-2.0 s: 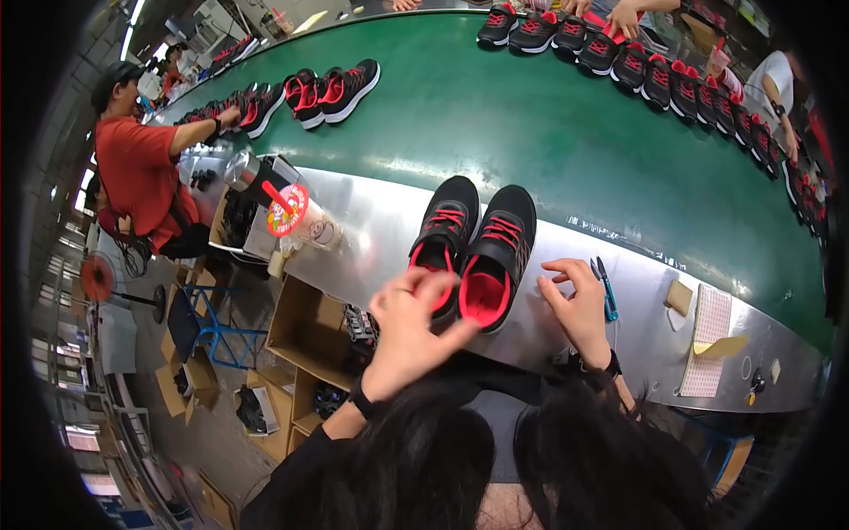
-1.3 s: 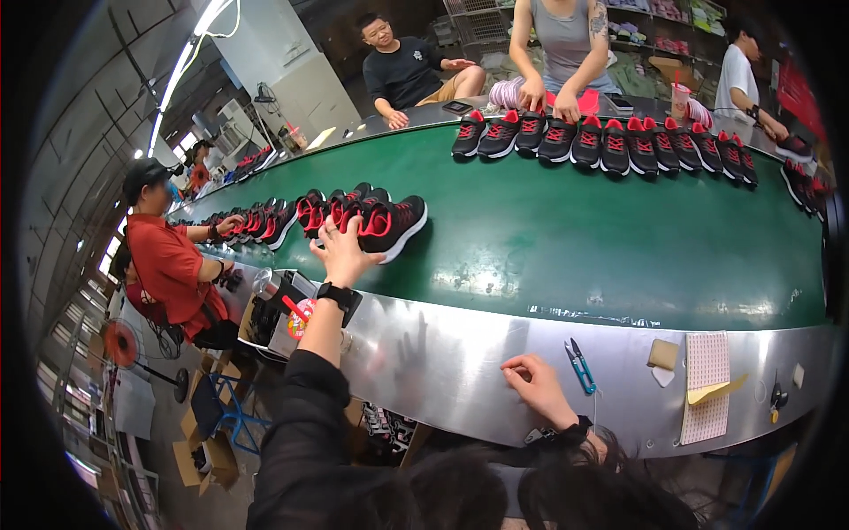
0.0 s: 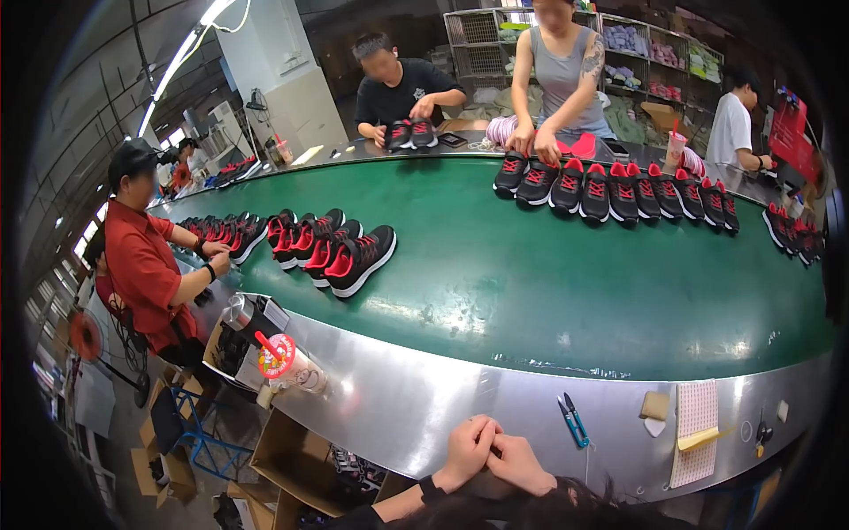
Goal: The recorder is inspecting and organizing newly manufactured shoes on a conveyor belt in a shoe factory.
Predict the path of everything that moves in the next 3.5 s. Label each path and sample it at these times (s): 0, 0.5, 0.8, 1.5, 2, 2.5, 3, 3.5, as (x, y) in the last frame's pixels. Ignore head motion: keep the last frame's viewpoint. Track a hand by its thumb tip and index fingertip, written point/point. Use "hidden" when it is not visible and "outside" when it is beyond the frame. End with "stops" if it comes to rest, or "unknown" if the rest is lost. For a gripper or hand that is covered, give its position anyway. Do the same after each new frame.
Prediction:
left hand: (491, 424)/(495, 432) (500, 429)/(504, 435) (501, 427)/(505, 433) (512, 430)/(516, 437) (520, 434)/(524, 441) (530, 432)/(533, 439) (532, 433)/(535, 438) (538, 432)/(541, 438)
right hand: (482, 450)/(480, 445) (490, 456)/(488, 449) (496, 452)/(493, 450) (505, 455)/(503, 451) (512, 461)/(510, 456) (520, 461)/(518, 457) (524, 460)/(520, 456) (529, 458)/(524, 454)

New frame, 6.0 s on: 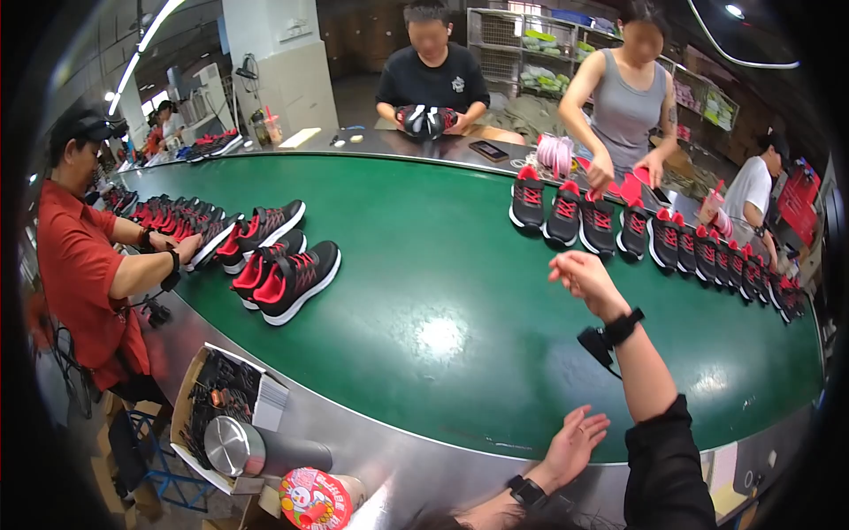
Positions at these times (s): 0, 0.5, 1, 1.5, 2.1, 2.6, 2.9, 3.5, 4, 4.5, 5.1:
black and red sneaker: (527, 201) (527, 201) (537, 212) (564, 280) (648, 380) (652, 416) (641, 394) (660, 359) (678, 347) (665, 343) (668, 374)
black and red sneaker: (562, 215) (562, 215) (578, 214) (608, 257) (685, 338) (645, 406) (634, 388) (661, 367) (681, 356) (678, 355) (692, 406)
left hand: (579, 414)/(593, 406) (479, 379)/(526, 371) (573, 384)/(599, 378) (606, 424)/(615, 430) (556, 382)/(559, 384) (536, 370)/(521, 357) (546, 366)/(528, 360) (551, 384)/(571, 376) (561, 392)/(567, 351) (572, 387)/(545, 356) (575, 408)/(542, 374)
right hand: (556, 263)/(552, 269) (519, 228)/(529, 213) (544, 233)/(563, 230) (581, 298)/(591, 285) (607, 342)/(614, 321) (598, 379)/(596, 371) (597, 396)/(621, 379) (623, 382)/(612, 362) (628, 383)/(656, 341) (634, 378)/(655, 343) (652, 376)/(653, 357)

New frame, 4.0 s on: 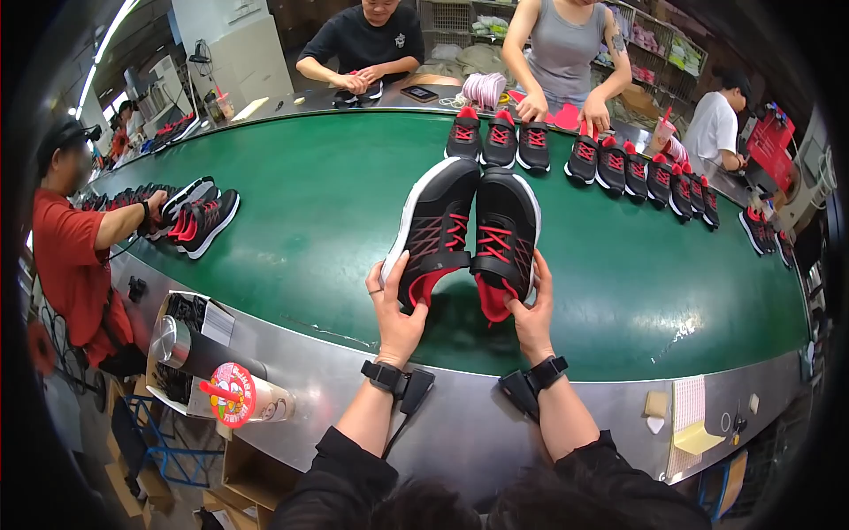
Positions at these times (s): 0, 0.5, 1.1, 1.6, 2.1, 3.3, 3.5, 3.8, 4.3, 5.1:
black and red sneaker: (507, 241) (501, 239) (494, 267) (535, 444) stops
black and red sneaker: (432, 232) (433, 228) (414, 249) (398, 412) (414, 412) (410, 416) (406, 421) (414, 436) (416, 423) (423, 422)
tan rubber cleaning block: (655, 404) (655, 404) (655, 404) (655, 404) (655, 404) (631, 410) (529, 474) (491, 468) (496, 502) (532, 481)
left hand: (420, 301)/(405, 254) (429, 295)/(390, 261) (415, 312)/(377, 275) (345, 442)/(354, 423) (403, 431)/(375, 400) (402, 441)/(400, 430) (425, 462)/(419, 448) (460, 488)/(455, 473) (462, 486)/(462, 473) (469, 484)/(471, 473)
right hand: (503, 296)/(535, 250) (506, 290)/(540, 254) (514, 285)/(530, 268) (521, 453)/(541, 423) (621, 426)/(618, 423) (625, 408)/(637, 383) (528, 461)/(531, 434) (468, 448)/(484, 423) (474, 479)/(492, 455) (509, 457)/(521, 430)

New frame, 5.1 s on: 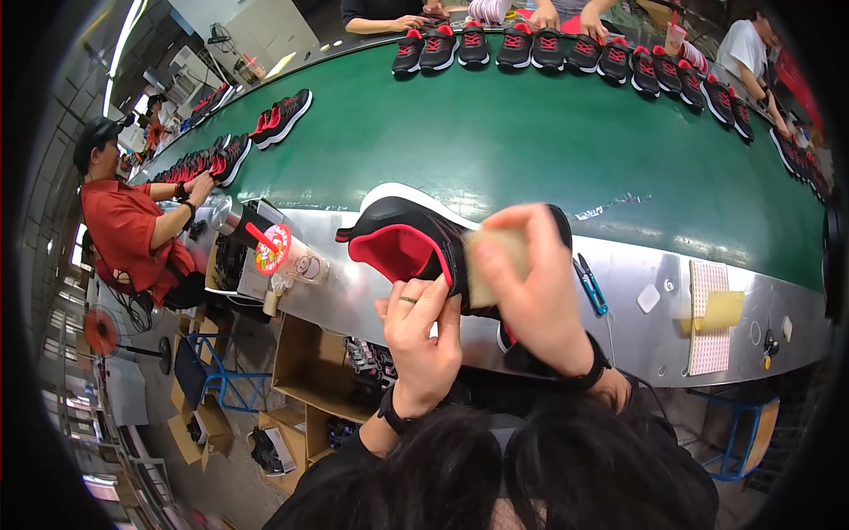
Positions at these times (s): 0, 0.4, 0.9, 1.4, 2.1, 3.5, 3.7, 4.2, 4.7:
black and red sneaker: (552, 252) (552, 252) (552, 252) (543, 276) (394, 165) (288, 146) stops
black and red sneaker: (422, 246) (413, 248) (461, 268) (477, 271) (354, 159) (266, 153) stops
tan rubber cleaning block: (495, 262) (482, 259) (640, 254) (659, 255) stops
left hand: (455, 299)/(453, 279) (444, 300)/(440, 282) (415, 283)/(432, 262) (501, 374)/(504, 319) (373, 207)/(349, 180) (495, 194)/(510, 192) (501, 193)/(514, 193) (506, 172)/(513, 175) (527, 210)/(530, 203)
right hand: (475, 243)/(491, 225) (480, 233)/(497, 215) (637, 247)/(647, 237) (534, 323)/(572, 267) (535, 310)/(560, 263) (520, 255)/(515, 258) (525, 251)/(518, 254) (497, 89)/(496, 91) (418, 67)/(428, 53)

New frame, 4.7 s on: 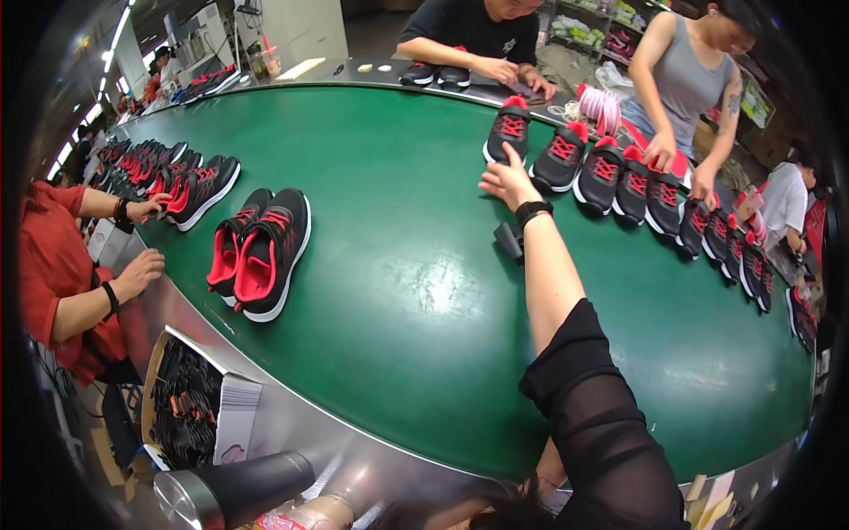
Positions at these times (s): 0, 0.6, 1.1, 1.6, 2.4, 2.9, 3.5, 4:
black and red sneaker: (507, 132) (493, 152) (597, 369) (649, 430) (639, 400) (684, 363) (704, 361) (708, 366)
black and red sneaker: (558, 158) (543, 154) (590, 283) (602, 315) (578, 351) (598, 331) (628, 332) (631, 323)
left hand: (579, 426)/(580, 411) (580, 429)/(565, 389) (530, 402)/(509, 393) (560, 401)/(549, 381) (577, 407)/(568, 372) (609, 424)/(623, 380) (612, 442)/(632, 396) (627, 446)/(631, 391)
right hand: (488, 166)/(503, 145) (519, 172)/(545, 171) (665, 354)/(664, 330) (649, 404)/(625, 374) (635, 423)/(644, 409) (676, 417)/(672, 385) (676, 429)/(700, 387) (683, 436)/(708, 392)

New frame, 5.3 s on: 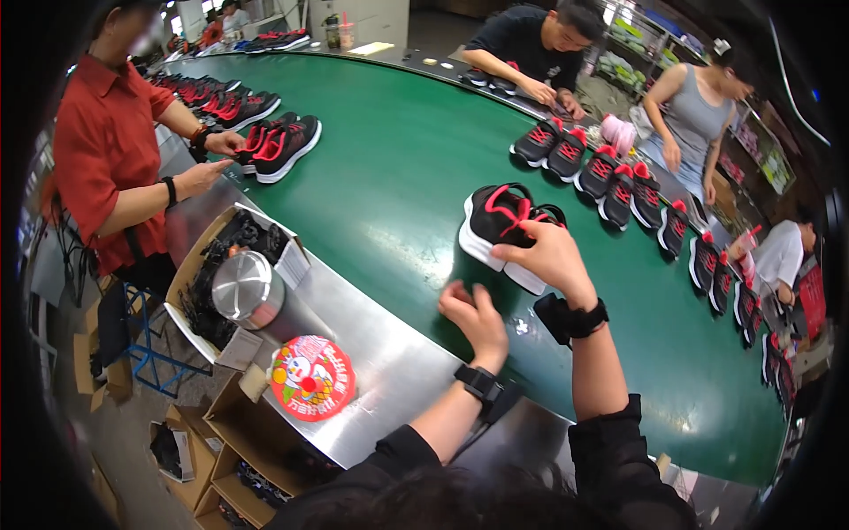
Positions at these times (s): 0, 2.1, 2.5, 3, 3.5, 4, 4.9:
black and red sneaker: (537, 248) (344, 158) (344, 158) (344, 158) (344, 158) (344, 158) hidden
black and red sneaker: (494, 225) (301, 157) (301, 157) (301, 157) hidden hidden hidden
black and red sneaker: (597, 172) (597, 172) (590, 208) (581, 193) (585, 213) (652, 369) (628, 358)
black and red sneaker: (617, 197) (617, 197) (612, 188) (609, 181) (614, 193) (658, 310) (601, 322)
left hand: (475, 285)/(459, 283) (572, 351)/(571, 352) (574, 341)/(571, 346) (581, 338)/(576, 345) (566, 330)/(564, 335) (561, 301)/(564, 306) (582, 309)/(568, 291)
right hand: (495, 254)/(517, 244) (583, 188)/(587, 182) (617, 243)/(620, 239) (613, 211)/(622, 206) (613, 237)/(613, 229) (686, 347)/(693, 335) (640, 364)/(654, 368)

